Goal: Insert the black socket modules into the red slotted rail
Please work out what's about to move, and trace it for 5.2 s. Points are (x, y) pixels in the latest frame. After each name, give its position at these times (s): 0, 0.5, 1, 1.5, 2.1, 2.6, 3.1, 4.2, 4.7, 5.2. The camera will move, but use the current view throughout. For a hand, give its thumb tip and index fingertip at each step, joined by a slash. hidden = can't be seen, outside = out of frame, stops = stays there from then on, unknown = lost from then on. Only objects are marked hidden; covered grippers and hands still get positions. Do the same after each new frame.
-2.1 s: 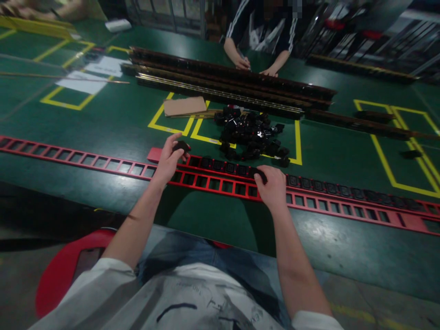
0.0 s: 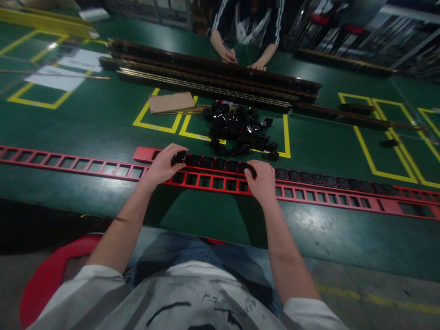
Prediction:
black socket module: (179, 158) (180, 159) (181, 160) (181, 159) (182, 160) (181, 161) (184, 160) (189, 161) (220, 166) (211, 165)
red slotted rail with black sockets: (295, 180) (295, 180) (295, 180) (295, 180) (295, 180) (295, 180) (295, 180) (297, 182) (315, 184) (312, 183)
left hand: (184, 163)/(188, 152) (185, 163)/(189, 152) (186, 164)/(190, 152) (187, 163)/(188, 152) (188, 163)/(190, 153) (186, 164)/(190, 155) (186, 162)/(190, 157) (192, 164)/(195, 159) (221, 170)/(223, 161) (215, 168)/(217, 161)
right hand: (247, 169)/(245, 164) (247, 169)/(245, 164) (247, 169)/(244, 164) (247, 169)/(245, 164) (247, 169)/(245, 164) (247, 169)/(244, 165) (247, 169)/(244, 165) (243, 175)/(247, 166) (259, 177)/(258, 167) (236, 169)/(233, 163)

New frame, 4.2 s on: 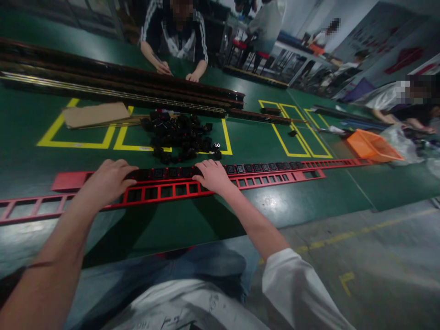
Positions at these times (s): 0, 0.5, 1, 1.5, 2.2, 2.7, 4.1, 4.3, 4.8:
black socket module: (131, 175) (155, 174) (134, 175) (121, 180) (111, 185) (129, 162) hidden hidden (134, 176)
red slotted rail with black sockets: (241, 172) (253, 171) stops
left hand: (136, 177)/(140, 170) (170, 176)/(172, 167) (164, 176)/(165, 168) (164, 175)/(164, 166) (161, 173)/(165, 165) (161, 173)/(163, 169) (160, 166)/(165, 165) (160, 166)/(165, 162) (161, 138)/(161, 134)
right hand: (193, 176)/(196, 167) (207, 175)/(205, 166) (185, 172)/(182, 167) (180, 172)/(179, 166) (170, 173)/(171, 167) (169, 175)/(168, 166) (168, 178)/(167, 169) stops

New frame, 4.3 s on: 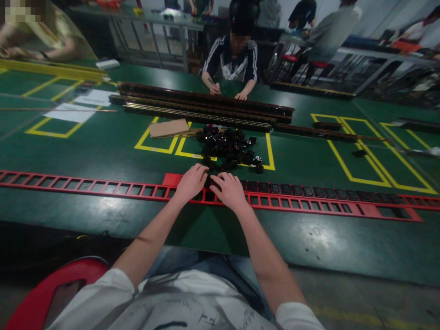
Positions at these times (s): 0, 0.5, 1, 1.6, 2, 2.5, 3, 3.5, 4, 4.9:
black socket module: hidden (206, 150) (192, 159) (190, 179) (192, 180) (193, 180) stops
left hand: (206, 174)/(210, 170) (210, 150)/(210, 146) (196, 163)/(194, 157) (197, 184)/(195, 174) (197, 185)/(196, 174) (197, 186)/(198, 175) (199, 186)/(200, 175) (199, 186)/(202, 176) (199, 186)/(202, 175) (197, 182)/(201, 176)

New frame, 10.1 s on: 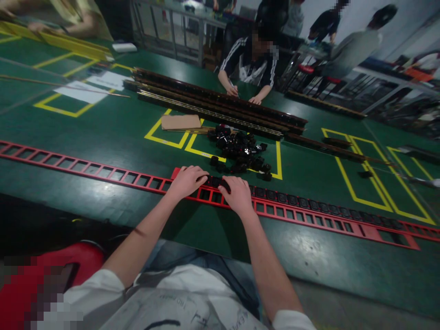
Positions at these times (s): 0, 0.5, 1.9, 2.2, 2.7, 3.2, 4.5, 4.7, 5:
black socket module: hidden hidden (233, 143) (213, 165) (203, 175) (193, 169) (191, 174) stops
left hand: (207, 177)/(209, 175) (207, 177)/(209, 176) (198, 172)/(207, 166) (205, 178)/(208, 159) (202, 179)/(208, 167) (192, 175)/(197, 164) (190, 179)/(198, 170) stops
right hand: (221, 186)/(221, 177) (265, 165)/(264, 153) (231, 145)/(229, 141) (217, 164)/(213, 158) (209, 172)/(202, 166) (213, 176)/(210, 169) (211, 179)/(209, 176) stops

